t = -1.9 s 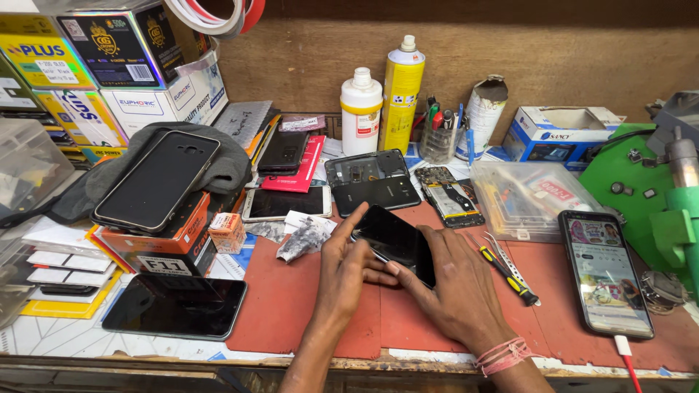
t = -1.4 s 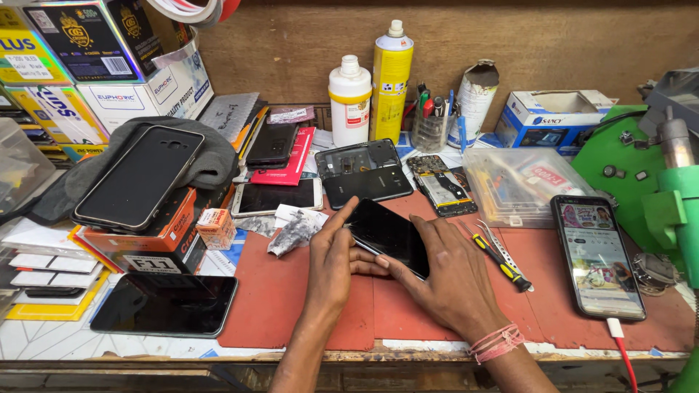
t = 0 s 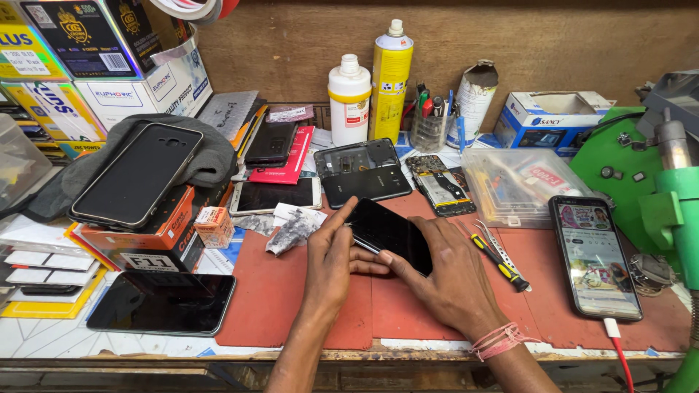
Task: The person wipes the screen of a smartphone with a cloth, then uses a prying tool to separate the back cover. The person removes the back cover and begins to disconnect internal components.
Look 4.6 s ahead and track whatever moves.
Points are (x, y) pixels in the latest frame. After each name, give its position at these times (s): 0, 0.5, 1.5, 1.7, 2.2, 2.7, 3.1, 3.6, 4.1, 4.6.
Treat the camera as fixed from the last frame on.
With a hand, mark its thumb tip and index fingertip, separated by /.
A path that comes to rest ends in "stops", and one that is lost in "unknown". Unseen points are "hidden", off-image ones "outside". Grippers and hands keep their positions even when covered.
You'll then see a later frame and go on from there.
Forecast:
black smartphone body: (390, 235) (390, 233) (390, 228) (392, 230) (397, 230) (411, 220) (451, 211) (437, 228) (429, 237) (403, 270)
light blue phone back cover: (369, 248) (368, 246) (368, 243) (369, 245) (375, 244) (393, 247) (386, 246) (347, 225) (304, 193) (292, 193)
small black motherboard cover: hidden hidden hidden hidden hidden hidden (445, 170) (427, 184) (408, 196) (366, 247)
left hand: (343, 227)/(355, 199) (347, 225)/(356, 196) (345, 222)/(354, 195) (344, 226)/(355, 196) (344, 223)/(358, 197) (355, 229)/(359, 195) (341, 223)/(338, 192) (302, 218)/(281, 199) (308, 212)/(245, 205) (311, 221)/(239, 206)
right hand: (386, 256)/(413, 220) (386, 255)/(412, 218) (389, 252)/(413, 216) (390, 255)/(414, 215) (393, 250)/(413, 217) (415, 233)/(419, 214) (482, 206)/(437, 209) (443, 231)/(432, 216) (451, 250)/(433, 209) (431, 264)/(404, 237)

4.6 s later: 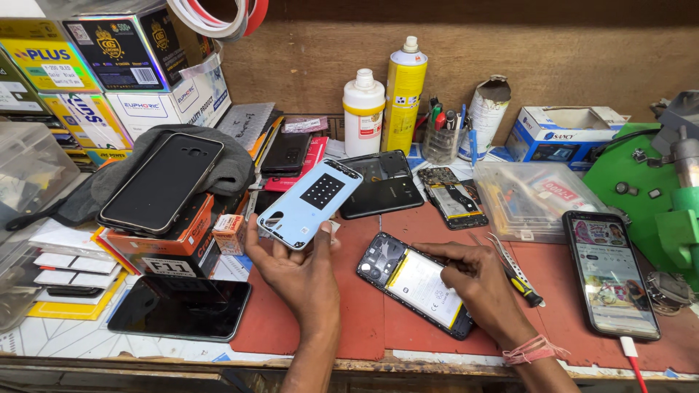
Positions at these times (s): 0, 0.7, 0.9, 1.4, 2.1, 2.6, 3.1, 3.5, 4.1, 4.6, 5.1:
black smartphone body: (417, 283) (414, 281) (413, 280) (413, 279) (416, 273) (415, 272) (413, 274) (405, 271) (404, 267) (408, 267) (410, 264)
light blue phone back cover: (310, 203) (297, 209) (288, 206) (286, 208) (287, 210) (294, 211) stops
small black motherboard cover: (381, 259) (377, 260) (375, 260) (374, 261) (375, 253) (374, 255) (373, 259) (364, 261) (369, 255) (370, 250) (372, 248)
left hand: (328, 231)/(259, 215) (323, 231)/(250, 220) (329, 232)/(243, 223) (336, 233)/(254, 220) (323, 238)/(244, 213) (333, 233)/(318, 210) (363, 246)/(352, 222) (354, 241)/(348, 222) (354, 245)/(350, 221) (384, 252)/(353, 224) (383, 253)/(353, 227)
right hand: (446, 278)/(418, 250) (443, 280)/(417, 247) (444, 283)/(415, 246) (446, 282)/(420, 235) (441, 274)/(434, 224) (441, 272)/(434, 223) (456, 258)/(438, 221) (483, 251)/(450, 219) (399, 298)/(410, 233) stops

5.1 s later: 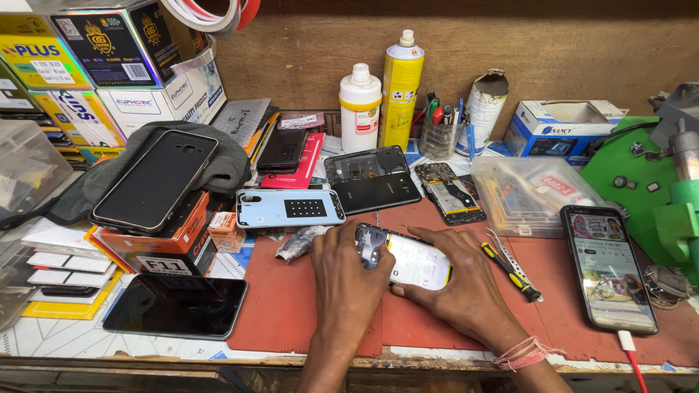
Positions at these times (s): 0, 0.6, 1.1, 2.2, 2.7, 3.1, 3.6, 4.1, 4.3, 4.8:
small black motherboard cover: (370, 245) (378, 234) (379, 235) (371, 257) (369, 262) (375, 259) (377, 257) (361, 233) (350, 232) (335, 229)
left hand: (382, 249)/(351, 224) (384, 250)/(359, 226) (390, 248)/(359, 227) (385, 272)/(359, 232) (381, 273)/(366, 244) (383, 272)/(367, 243) (383, 269)/(365, 242) (361, 253)/(353, 226) (345, 248)/(333, 210) (316, 232)/(317, 219)
right hand: (398, 292)/(414, 229) (400, 292)/(415, 233) (400, 292)/(413, 234) (403, 292)/(412, 237) (415, 293)/(412, 234) (420, 297)/(410, 237) (421, 297)/(410, 237) stops

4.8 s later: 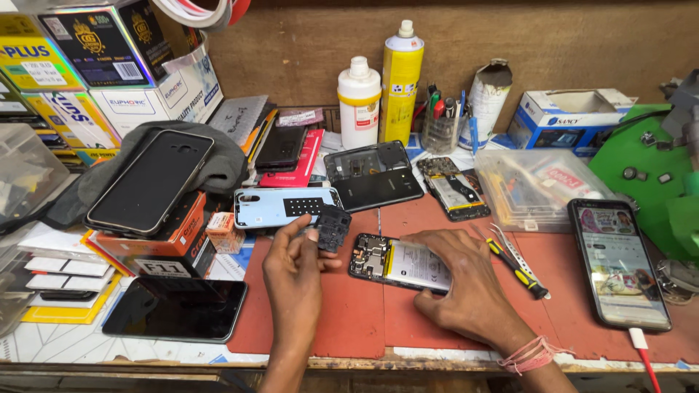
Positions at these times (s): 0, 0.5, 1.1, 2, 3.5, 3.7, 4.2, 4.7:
small black motherboard cover: (332, 228) (335, 223) (271, 223) (325, 223) (358, 212) stops
left hand: (313, 231)/(314, 217) (327, 235)/(329, 226) (285, 230)/(278, 227) (318, 232)/(316, 230) (348, 239)/(355, 227) (361, 271)/(364, 230) (369, 288)/(366, 246) (364, 275)/(371, 261)
right hand: (425, 295)/(408, 240) (426, 295)/(409, 242) (426, 295)/(409, 242) (424, 296)/(407, 244) (427, 297)/(410, 238) (422, 287)/(417, 226) (408, 293)/(406, 238) (410, 295)/(405, 236)

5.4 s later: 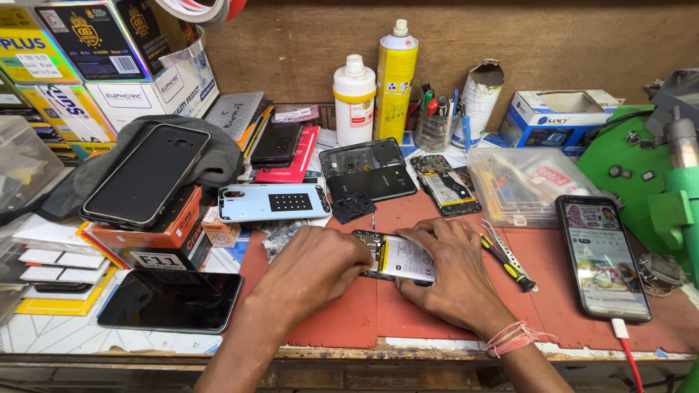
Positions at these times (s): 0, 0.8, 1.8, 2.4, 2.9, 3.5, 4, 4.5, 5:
left hand: (358, 271)/(366, 263) (343, 271)/(353, 265) (337, 273)/(360, 258) (339, 274)/(352, 260) (340, 272)/(351, 265) (344, 271)/(357, 258) (352, 276)/(360, 266) (346, 248)/(340, 244) (324, 248)/(326, 244)

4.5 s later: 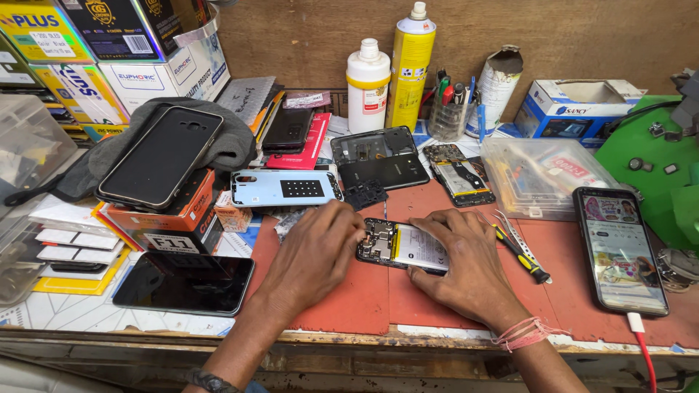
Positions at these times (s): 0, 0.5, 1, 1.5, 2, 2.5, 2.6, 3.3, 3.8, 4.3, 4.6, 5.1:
left hand: (360, 234)/(355, 230) (337, 233)/(339, 229) (355, 251)/(362, 246) (359, 255)/(361, 244) (363, 248)/(357, 230) (366, 247)/(359, 235) (367, 246)/(360, 233) (367, 252)/(355, 239) (363, 254)/(356, 247) (369, 246)/(363, 249) (373, 244)/(366, 245) (373, 247)/(360, 241)
right hand: (414, 274)/(413, 222) (414, 275)/(413, 223) (416, 276)/(416, 222) (418, 276)/(422, 217) stops

